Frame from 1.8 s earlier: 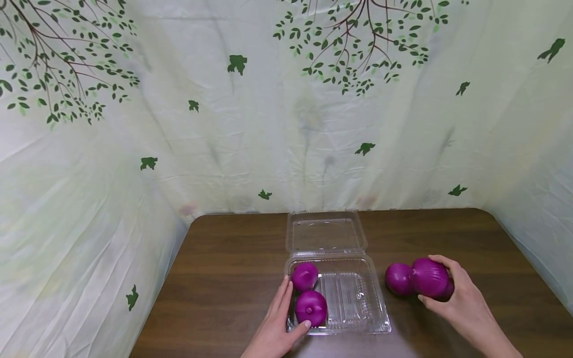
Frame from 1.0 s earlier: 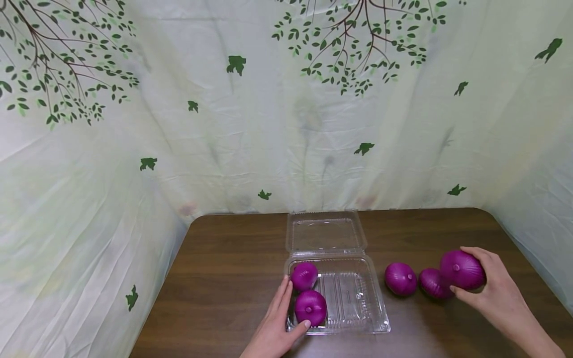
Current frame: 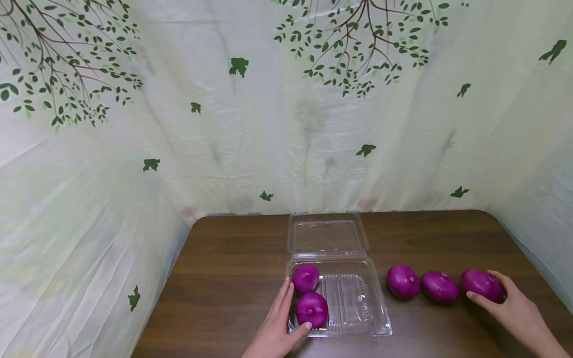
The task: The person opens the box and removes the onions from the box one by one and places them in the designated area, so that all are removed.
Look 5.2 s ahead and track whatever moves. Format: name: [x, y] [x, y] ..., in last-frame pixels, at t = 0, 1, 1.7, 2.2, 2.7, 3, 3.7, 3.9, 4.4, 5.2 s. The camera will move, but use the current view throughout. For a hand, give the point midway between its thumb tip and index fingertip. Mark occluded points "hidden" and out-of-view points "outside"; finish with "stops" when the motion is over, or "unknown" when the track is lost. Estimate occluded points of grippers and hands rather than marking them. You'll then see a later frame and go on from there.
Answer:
large purple onion: [483, 287] [469, 286] stops
right hand: [472, 279] [463, 280] [455, 279] [434, 273] [394, 276] [373, 280] [332, 293] [322, 295] [305, 300] [301, 304]

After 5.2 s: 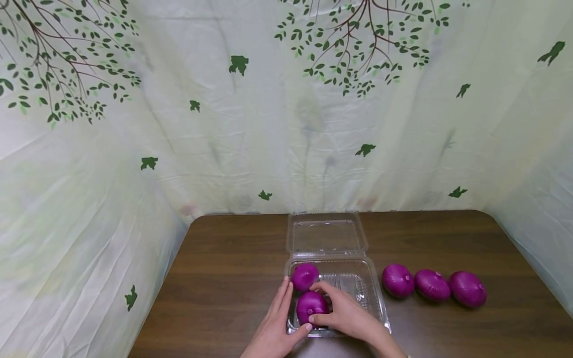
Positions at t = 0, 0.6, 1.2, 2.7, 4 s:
round purple onion: [312, 309] [318, 299] [343, 291] [410, 309] [405, 315]
right hand: [300, 304] [306, 293] [334, 288] [402, 302] [402, 305]

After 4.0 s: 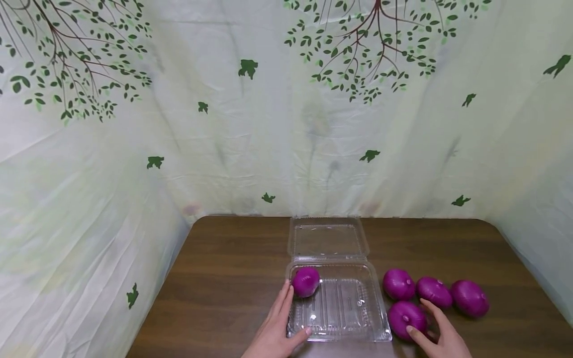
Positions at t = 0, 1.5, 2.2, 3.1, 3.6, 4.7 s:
purple onion: [306, 281] [306, 281] [306, 281] [307, 294] [319, 293] [362, 312]
right hand: [405, 312] [326, 299] [308, 284] [295, 293] [306, 291] [352, 309]

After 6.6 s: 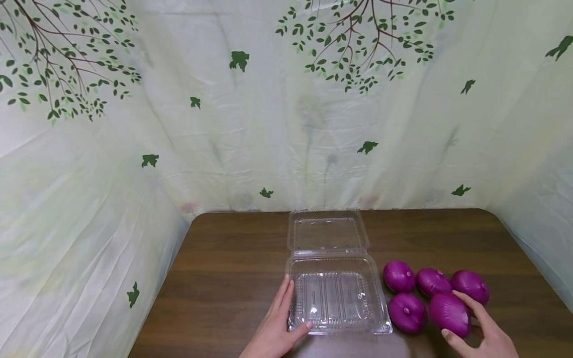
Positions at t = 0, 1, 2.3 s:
right hand: [437, 309] [434, 308] [415, 291]

